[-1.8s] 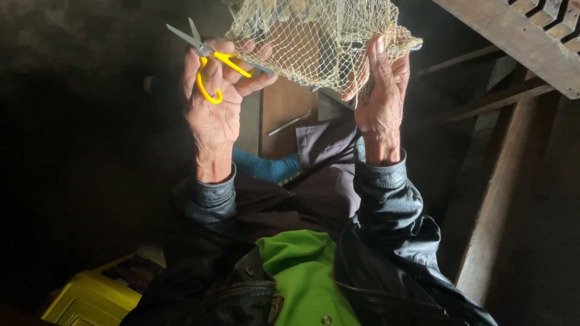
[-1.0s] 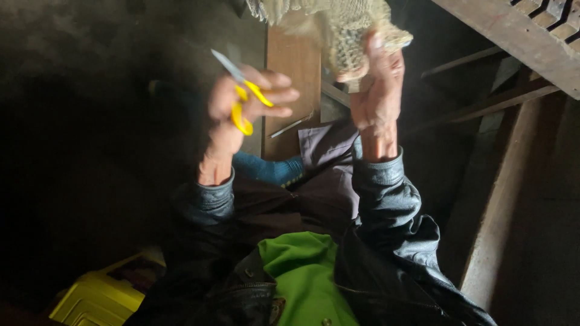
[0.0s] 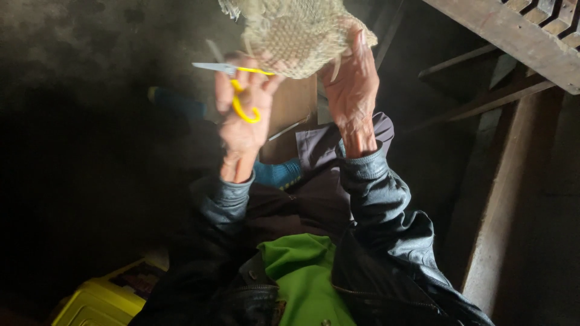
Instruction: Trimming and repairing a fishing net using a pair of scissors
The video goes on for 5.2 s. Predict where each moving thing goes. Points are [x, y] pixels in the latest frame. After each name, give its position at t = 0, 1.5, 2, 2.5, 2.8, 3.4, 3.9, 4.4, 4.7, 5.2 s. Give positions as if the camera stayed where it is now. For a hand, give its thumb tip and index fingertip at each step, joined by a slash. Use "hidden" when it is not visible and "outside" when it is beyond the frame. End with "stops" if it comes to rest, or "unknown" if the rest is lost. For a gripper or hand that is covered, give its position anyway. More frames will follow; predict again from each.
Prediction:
yellow-handled scissors: [231, 72] [159, 65] [202, 63] [249, 73] [297, 79] [234, 91] [111, 89] [158, 49] [166, 50] [192, 51]
beige fishing net: [299, 36] [312, 46] [322, 47] [339, 35] [337, 30] [276, 35] [227, 27] [298, 33] [302, 37] [310, 29]
left hand: [258, 104]/[244, 64] [182, 100]/[173, 70] [217, 85]/[215, 57] [270, 89]/[266, 68] [308, 103]/[312, 72] [261, 132]/[244, 90] [175, 89]/[164, 88] [165, 64]/[179, 43] [180, 75]/[169, 45] [210, 65]/[208, 44]
right hand: [361, 38]/[342, 22] [443, 62]/[429, 29] [418, 69]/[424, 43] [406, 46]/[383, 16] [384, 52]/[362, 29] [333, 24]/[295, 10] [364, 24]/[349, 3] [431, 56]/[419, 34] [433, 60]/[421, 38] [416, 48]/[399, 27]

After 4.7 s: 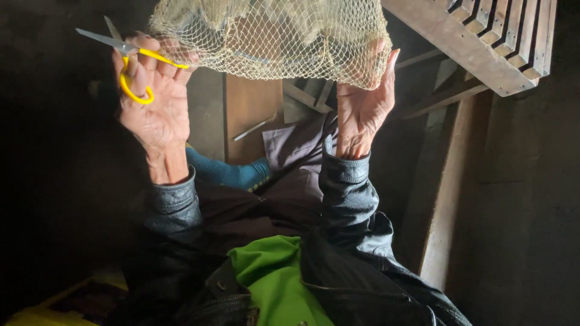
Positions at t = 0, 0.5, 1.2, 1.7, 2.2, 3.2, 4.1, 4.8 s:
yellow-handled scissors: [125, 50] [155, 51] [234, 38] [216, 74] [112, 106] [149, 90] [139, 76] [119, 56]
beige fishing net: [272, 39] [280, 31] [279, 29] [245, 35] [217, 46] [317, 38] [307, 23] [254, 16]
left hand: [142, 77]/[128, 44] [176, 67]/[173, 44] [239, 60]/[249, 32] [236, 111]/[233, 61] [131, 151]/[147, 96] [159, 137]/[184, 91] [150, 134]/[178, 91] [95, 98]/[160, 66]
right hand: [395, 64]/[383, 43] [380, 52]/[364, 32] [313, 47]/[305, 22] [292, 27]/[247, 14] [307, 35]/[287, 17] [465, 70]/[507, 26] [528, 69]/[535, 26] [458, 114]/[455, 87]

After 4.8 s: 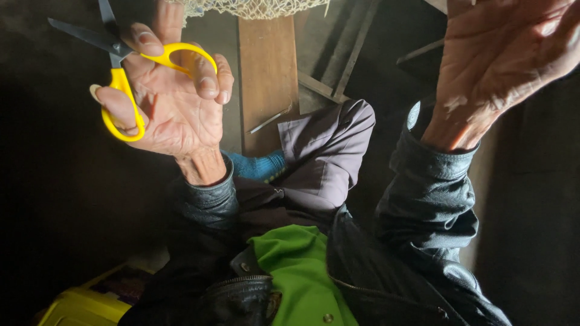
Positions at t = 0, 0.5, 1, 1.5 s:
yellow-handled scissors: [121, 52] [125, 48] [130, 35] [159, 30]
beige fishing net: [258, 7] [287, 3] [302, 11] [301, 19]
left hand: [99, 94]/[161, 62] [102, 86]/[165, 58] [115, 64]/[166, 38] [181, 63]/[182, 27]
right hand: [482, 109]/[480, 80] [497, 112]/[490, 78] [478, 92]/[462, 55] [436, 39]/outside

